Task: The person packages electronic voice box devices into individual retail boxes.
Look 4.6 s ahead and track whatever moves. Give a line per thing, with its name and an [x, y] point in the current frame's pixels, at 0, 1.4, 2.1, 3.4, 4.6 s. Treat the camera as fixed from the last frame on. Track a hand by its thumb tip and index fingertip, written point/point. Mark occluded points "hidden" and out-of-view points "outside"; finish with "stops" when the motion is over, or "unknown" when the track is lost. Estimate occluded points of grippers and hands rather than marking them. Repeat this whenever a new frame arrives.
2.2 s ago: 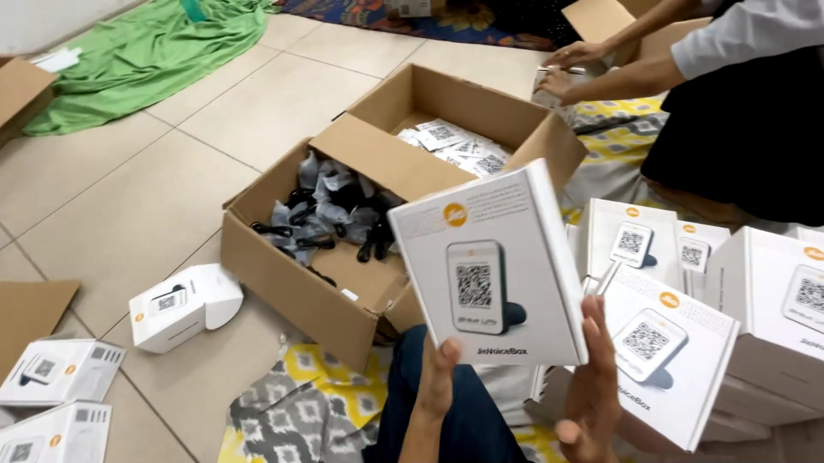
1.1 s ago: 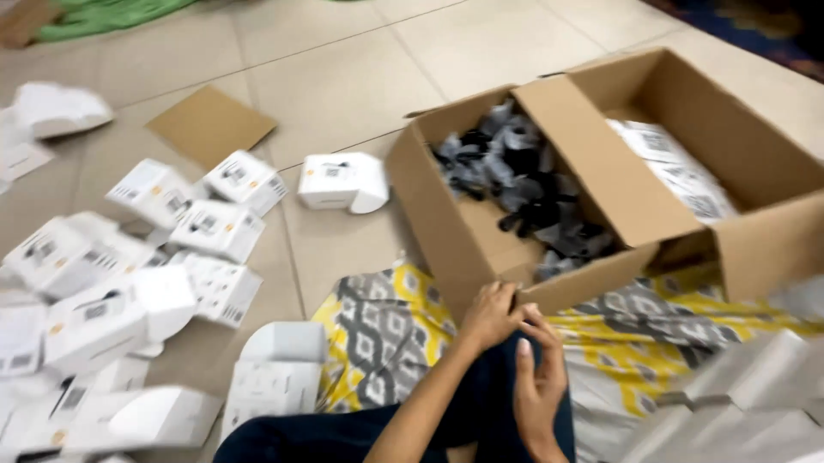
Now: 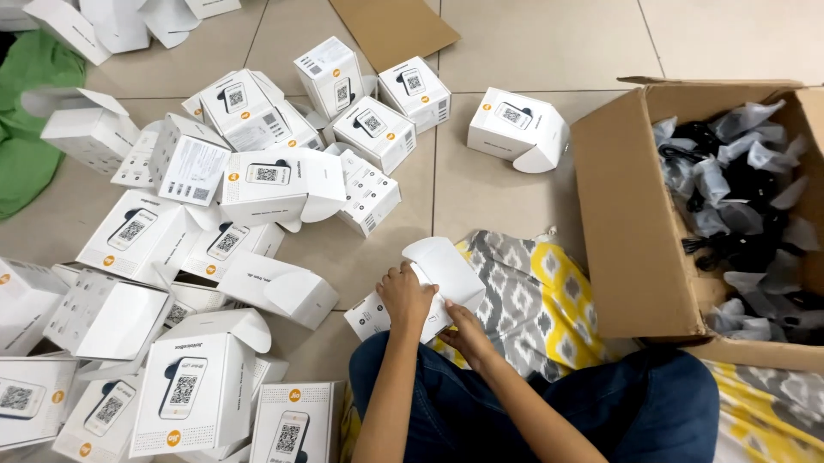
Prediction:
white JioVoiceBox retail box: [415, 298] [537, 293] [548, 294] [532, 300] [538, 300]
left hand: [437, 290]/[403, 267] [517, 357]/[510, 347] [550, 296]/[536, 255] [514, 329]/[512, 329] [534, 344]/[527, 335]
right hand: [448, 302]/[445, 304] [511, 351]/[513, 340] [515, 363]/[526, 343] [516, 358]/[525, 354] [527, 353]/[527, 340]

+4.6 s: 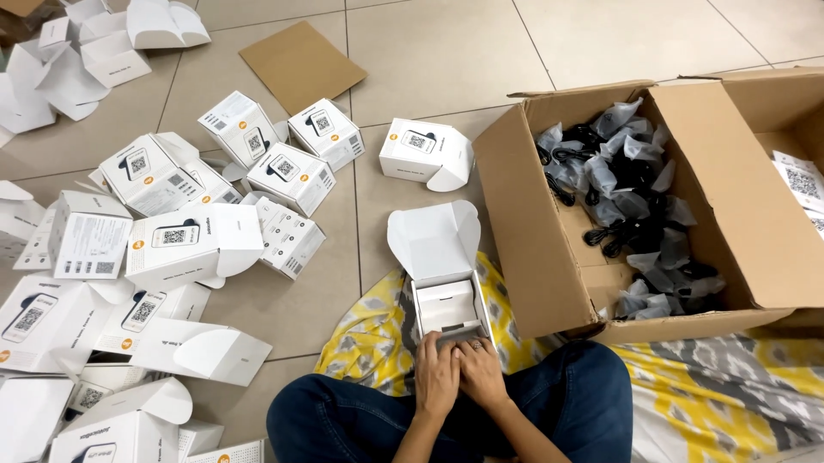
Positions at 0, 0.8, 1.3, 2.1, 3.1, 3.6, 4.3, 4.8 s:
white JioVoiceBox retail box: [451, 309] [449, 307] [445, 312] [451, 334] stops
left hand: [457, 351]/[451, 343] [462, 350]/[447, 336] [448, 346]/[419, 318] [591, 270]/[578, 272] [589, 271]/[582, 275] [598, 284]/[586, 245] [614, 280]/[596, 263] [624, 273]/[607, 265]
right hand: [455, 361]/[454, 348] [456, 364]/[454, 343] [586, 252]/[618, 231] [579, 296]/[585, 284] [616, 326]/[620, 307] [602, 241]/[604, 263] [598, 268]/[603, 260] [588, 256]/[590, 256]

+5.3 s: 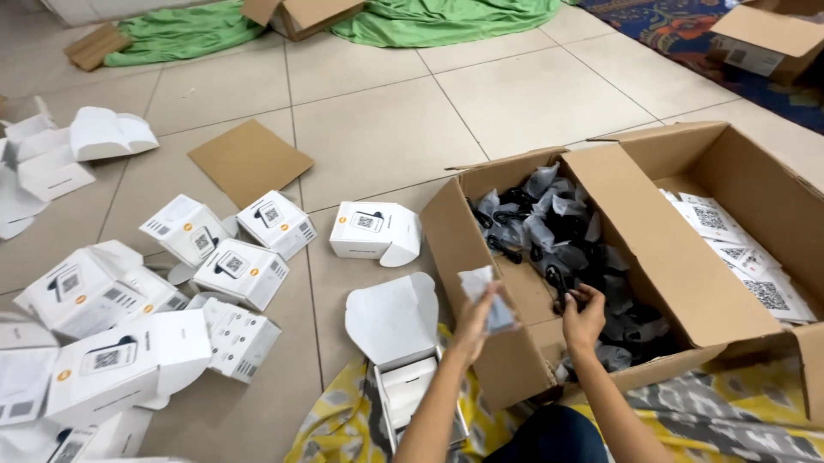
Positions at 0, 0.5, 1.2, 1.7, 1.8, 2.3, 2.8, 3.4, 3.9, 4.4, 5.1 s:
white JioVoiceBox retail box: [412, 388] [412, 388] [412, 388] [412, 388] [412, 388] [412, 388] [412, 388] [412, 388] [414, 427] [408, 420] [406, 418]
coiled black cable: [559, 286] [393, 375] [403, 459] outside outside outside [440, 450] [390, 436] [407, 428] stops
plastic-wrapped power adapter: [489, 298] [358, 402] [365, 406] [371, 422] [371, 424] [383, 436] [347, 438] [375, 455] [355, 431] [411, 423] [409, 415]
left hand: [488, 295]/[500, 295] [350, 414]/[341, 414] [355, 424]/[364, 411] [387, 455]/[361, 415] outside/[355, 414] outside/[369, 435] [350, 446]/[333, 432] [386, 458]/[364, 451] [374, 445]/[345, 417] [414, 440]/[404, 409] [408, 425]/[396, 403]
right hand: [567, 296]/[580, 290] [419, 373]/[411, 360] [394, 412]/[396, 424] [375, 435]/[377, 423] [375, 439]/[377, 427] [389, 446]/[406, 439] [446, 388]/[446, 397] [407, 388]/[414, 379] [426, 440]/[433, 409] stops

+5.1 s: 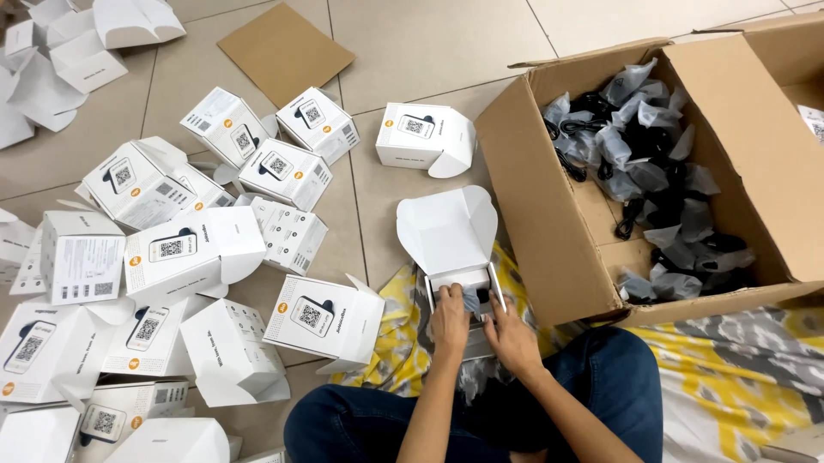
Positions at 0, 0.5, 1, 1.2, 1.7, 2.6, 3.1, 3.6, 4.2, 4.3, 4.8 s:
white JioVoiceBox retail box: [463, 306] [464, 310] [464, 320] [466, 316] [461, 309] [462, 312] [472, 308] [467, 309] [461, 315] [463, 314] [436, 317]
left hand: [468, 311]/[458, 291] [471, 337]/[467, 330] [453, 288]/[452, 288] [458, 287]/[452, 276] [452, 317]/[449, 281] [450, 305]/[421, 283] [466, 339]/[454, 318] [463, 335]/[452, 318] [458, 327]/[428, 297] [462, 328]/[431, 297] [465, 373]/[449, 345]
right hand: [486, 317]/[494, 291] [483, 318]/[506, 287] [486, 327]/[501, 291] [488, 328]/[498, 291] [489, 326]/[495, 292] [490, 326]/[495, 290] [502, 322]/[510, 311] [506, 319]/[507, 304] [497, 328]/[501, 314] [497, 328]/[498, 312] [509, 369]/[490, 341]

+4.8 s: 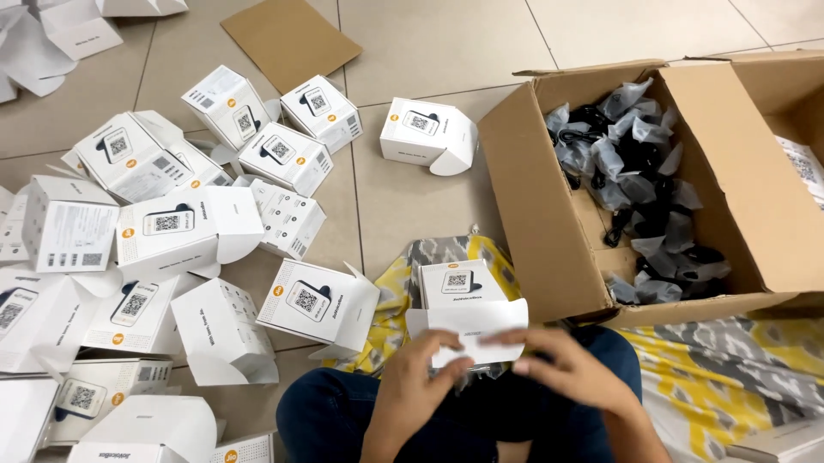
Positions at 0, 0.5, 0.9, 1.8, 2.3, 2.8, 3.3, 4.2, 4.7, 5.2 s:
white JioVoiceBox retail box: [463, 306] [462, 304] [462, 303] [463, 296] [470, 294] [469, 295] [468, 296] [592, 295] outside outside
left hand: [473, 365]/[455, 337] [465, 331]/[424, 324] [462, 331]/[423, 322] [474, 339]/[435, 314] [473, 343]/[434, 308] [460, 346]/[431, 317] [446, 319]/[443, 324] [550, 351]/[554, 306] outside/[777, 459] outside
right hand: [515, 363]/[496, 336] [484, 319]/[494, 312] [480, 331]/[494, 320] [474, 335]/[497, 310] [486, 333]/[501, 320] [476, 346]/[498, 327] [476, 344]/[501, 325] outside outside outside

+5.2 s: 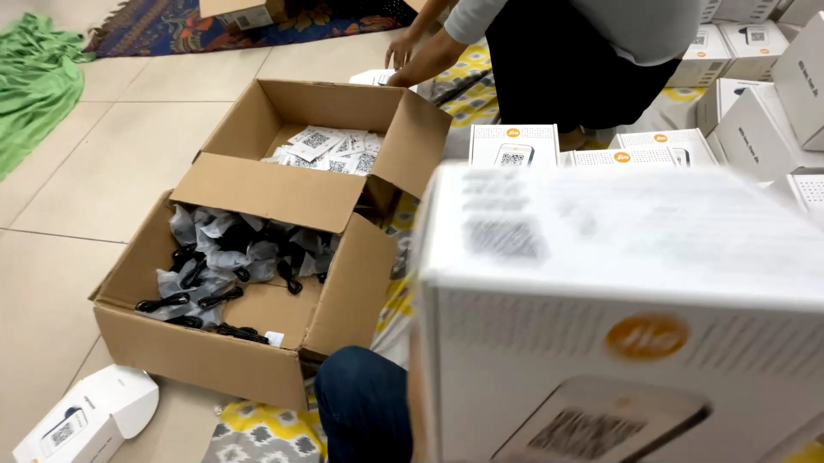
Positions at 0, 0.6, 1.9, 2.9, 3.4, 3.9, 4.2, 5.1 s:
white JioVoiceBox retail box: [624, 341] [616, 172] hidden hidden hidden hidden hidden hidden
left hand: [452, 444]/[465, 300] [501, 263]/[531, 233] outside outside outside outside outside outside
right hand: [584, 438]/[608, 397] [664, 290]/[738, 267] outside outside outside outside outside outside

